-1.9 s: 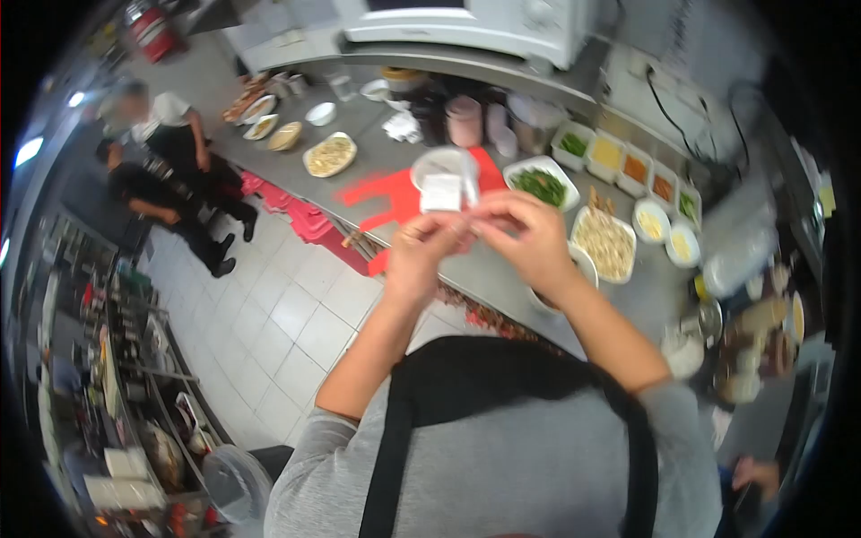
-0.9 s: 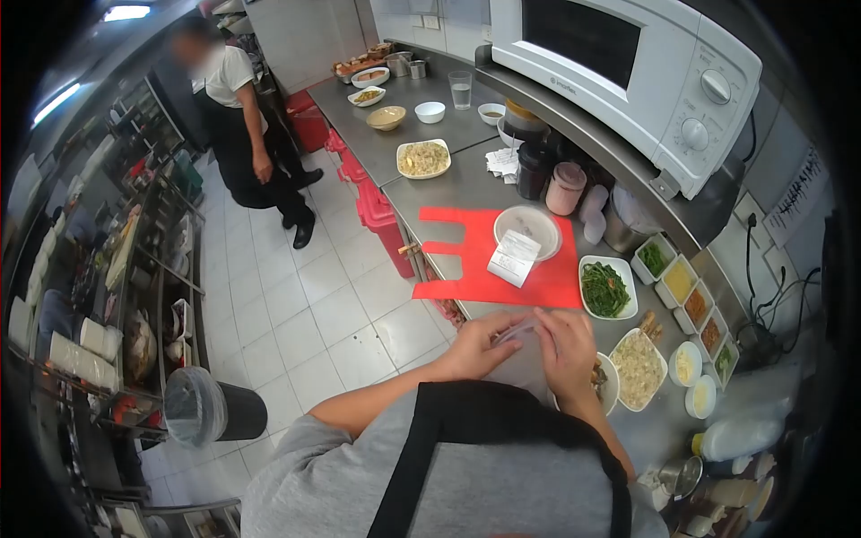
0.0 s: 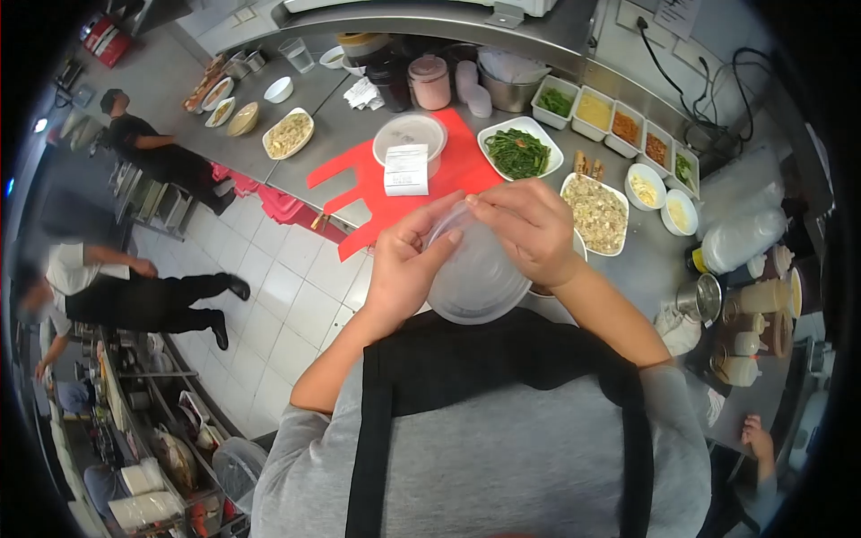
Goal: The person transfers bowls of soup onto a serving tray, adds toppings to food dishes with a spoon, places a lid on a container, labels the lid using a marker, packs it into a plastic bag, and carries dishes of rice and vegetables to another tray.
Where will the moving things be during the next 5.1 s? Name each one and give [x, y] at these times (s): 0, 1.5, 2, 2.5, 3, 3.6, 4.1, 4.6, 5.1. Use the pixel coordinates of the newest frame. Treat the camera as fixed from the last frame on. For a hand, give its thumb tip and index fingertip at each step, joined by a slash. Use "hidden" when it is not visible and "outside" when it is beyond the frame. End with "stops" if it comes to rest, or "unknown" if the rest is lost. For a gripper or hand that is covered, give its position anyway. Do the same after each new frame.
clear plastic lid: [478, 265] [486, 307] [485, 309] [483, 315] [481, 319] [476, 328] [501, 325] hidden hidden
clear plastic lid: hidden hidden hidden hidden hidden hidden [384, 210] [578, 218] hidden
left hand: [459, 235]/[460, 195] [472, 283]/[472, 249] [472, 286]/[470, 245] [470, 294]/[468, 251] [455, 265]/[464, 260] [480, 300]/[477, 301] [298, 195]/[318, 192] [487, 141]/[499, 139] [350, 176]/[357, 153]
right hand: [493, 219]/[477, 205] [492, 264]/[485, 243] [499, 269]/[482, 254] [498, 272]/[485, 264] [492, 282]/[490, 271] [495, 328]/[495, 322] [542, 281]/[538, 266] [683, 221]/[661, 206] unknown

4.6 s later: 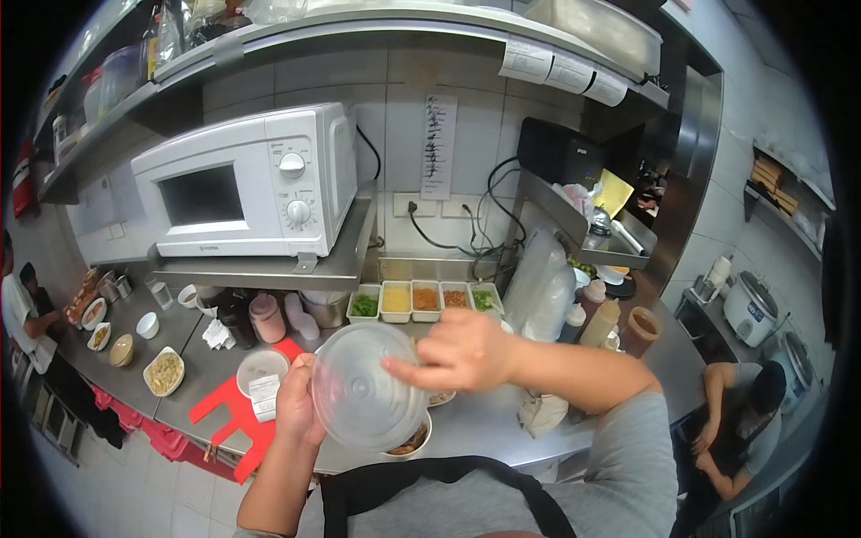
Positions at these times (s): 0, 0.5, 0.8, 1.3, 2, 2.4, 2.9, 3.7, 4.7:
clear plastic lid: [479, 237] [546, 59] [547, 48] [382, 394] [402, 424] [401, 432] [421, 446] [490, 385] [490, 385]
clear plastic lid: [369, 386] outside hidden hidden hidden hidden hidden hidden hidden
left hand: [309, 363]/[315, 359] [234, 404]/[233, 387] [176, 464]/[170, 444] [353, 399]/[327, 369] [364, 414]/[367, 403] [377, 423]/[377, 404] [443, 466]/[416, 412] [517, 458]/[508, 411] [644, 413]/[641, 416]
right hand: [418, 356]/[393, 358] outside [502, 8]/[509, 2] [332, 350]/[331, 341] [399, 396]/[390, 392] [403, 401]/[394, 398] [425, 416]/[419, 410] [588, 399]/[591, 395] [631, 359]/[633, 349]

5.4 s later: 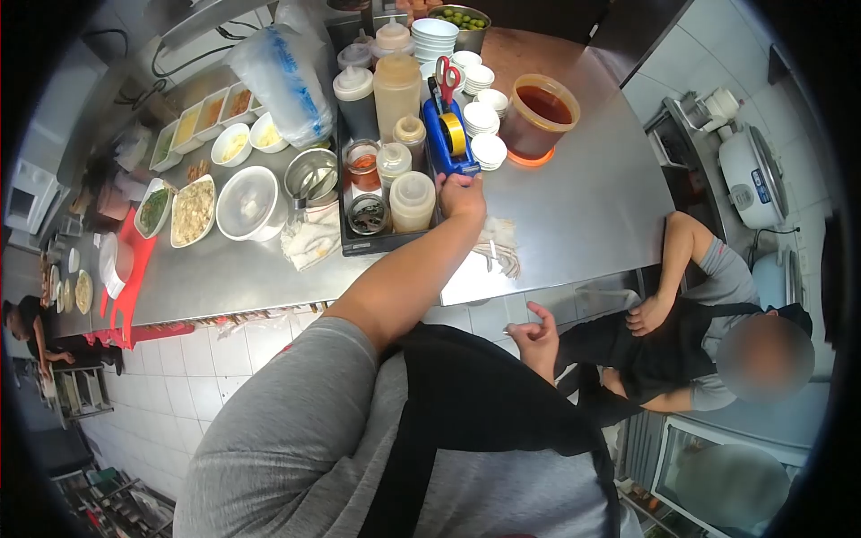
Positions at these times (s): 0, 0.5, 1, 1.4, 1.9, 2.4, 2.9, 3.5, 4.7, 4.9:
clear plastic lid: [248, 202] [248, 202] [248, 202] [248, 202] [228, 251] [216, 260] [230, 277] [213, 261] stops
white paper bowl of dark eggplant: [253, 206] [253, 206] [253, 206] [253, 206] [231, 252] [220, 261] [234, 278] [215, 263] stops
white paper bowl of orange vegetables: hidden hidden hidden hidden [67, 374] [67, 374] [67, 374] [138, 265] [264, 177] [264, 177]
left hand: [477, 177]/[469, 183] [531, 228]/[516, 221] [195, 266]/[183, 271] [206, 273]/[194, 277] [195, 293]/[181, 287] [171, 284]/[182, 275] [175, 287]/[192, 287] [126, 277]/[132, 280] [218, 290]/[214, 242] [235, 278]/[219, 235]
right hand: [509, 328]/[529, 306] [524, 320]/[535, 298] [264, 146]/[248, 133] [254, 180]/[249, 171] [238, 236]/[231, 228] [217, 253]/[225, 254] [214, 272]/[229, 260] [240, 251]/[249, 244] [335, 85]/[316, 66] outside

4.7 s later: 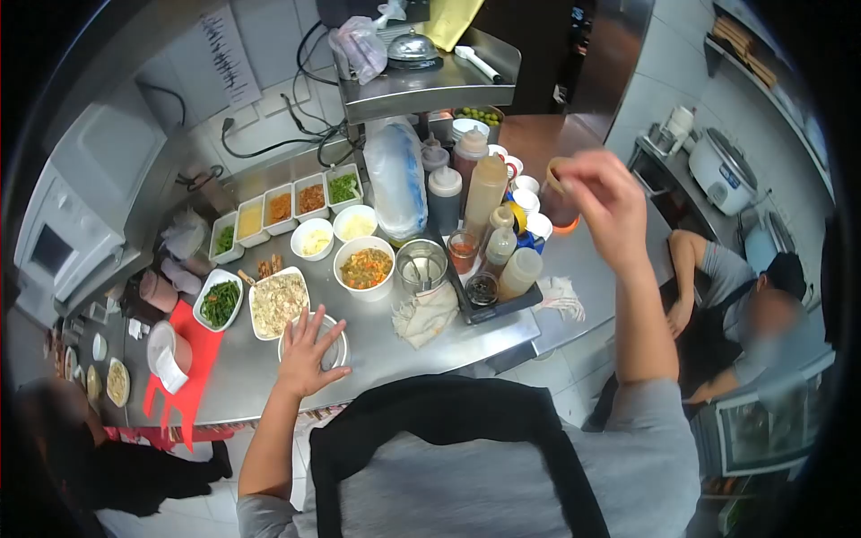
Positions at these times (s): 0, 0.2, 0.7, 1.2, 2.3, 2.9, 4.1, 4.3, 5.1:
black marker: hidden hidden hidden hidden [467, 281] [443, 267] [324, 342] stops
left hand: [349, 372]/[343, 325] [368, 359]/[346, 318] [314, 389]/[290, 368] [307, 398]/[284, 379] [438, 344]/[417, 319] [411, 397]/[397, 392] [377, 398]/[357, 397] stops
right hand: [568, 189]/[562, 177] [513, 87]/[492, 74] [583, 113]/[577, 106] [529, 148]/[523, 143] [495, 252]/[465, 258] [490, 179]/[469, 216] [303, 346]/[316, 349] [307, 344]/[319, 347] [311, 346]/[324, 346]

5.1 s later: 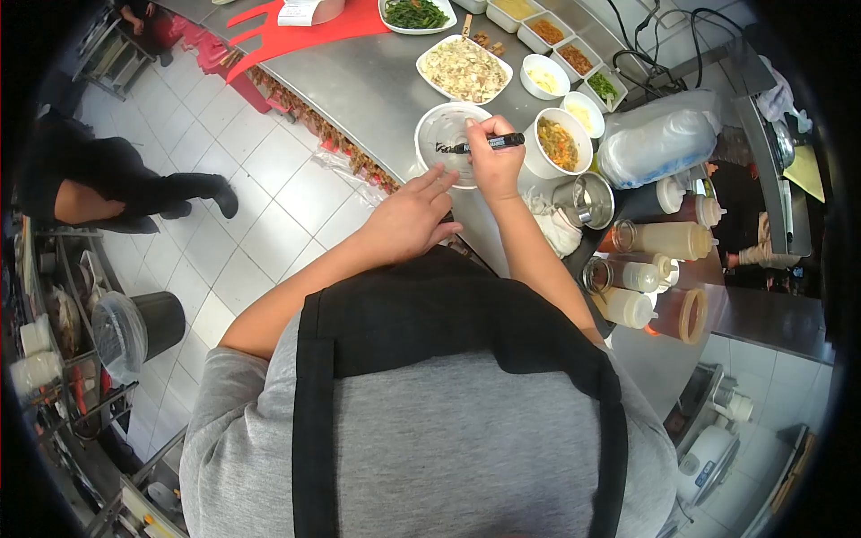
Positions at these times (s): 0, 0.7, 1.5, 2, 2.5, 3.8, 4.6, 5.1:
black marker: [484, 143] [495, 140] [548, 166] [552, 243] [587, 316] hidden hidden hidden
left hand: [456, 230]/[443, 202] [455, 228]/[438, 207] [468, 210]/[462, 195] [516, 256]/[508, 239] [582, 334]/[590, 304] outside outside outside
right hand: [468, 124]/[476, 139] [482, 121]/[488, 138] [540, 133]/[539, 154] [541, 220]/[548, 231] [578, 329]/[602, 333] unknown

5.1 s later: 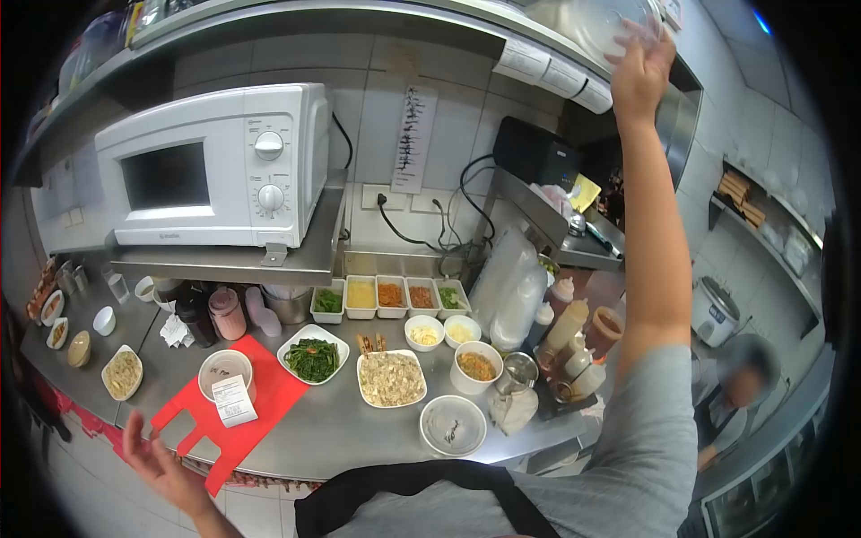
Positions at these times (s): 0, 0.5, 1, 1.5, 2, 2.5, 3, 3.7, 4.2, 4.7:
clear plastic lid: [452, 425] [452, 425] [452, 425] [452, 423] [389, 423] [313, 416] stops
white paper bowl of dark eggplant: [452, 428] [452, 428] [452, 428] [449, 428] [389, 426] [317, 417] stops
lidded container with receipt: [226, 378] [226, 378] [227, 377] [234, 383] [289, 424] [321, 447] stops
red plastic bag: [231, 414] [231, 414] [231, 414] [231, 414] [231, 414] [231, 405] [205, 397] [415, 484] [494, 511] [505, 523]
left hand: [156, 439]/[132, 417] [146, 482]/[122, 468] [195, 384]/[189, 386] [205, 384]/[204, 395] [256, 432]/[257, 441] [213, 435]/[203, 442] [151, 404]/[140, 397] [421, 519]/[424, 506] [495, 526]/[492, 524] [515, 529]/[514, 526]
right hand: [629, 34]/[638, 19] [503, 32]/[496, 20] [482, 165]/[480, 144] [480, 418]/[480, 424] [424, 420]/[426, 423] [349, 411]/[354, 417] [403, 429]/[402, 421] [432, 514]/[423, 494] [516, 517]/[513, 510] [528, 516]/[525, 513]

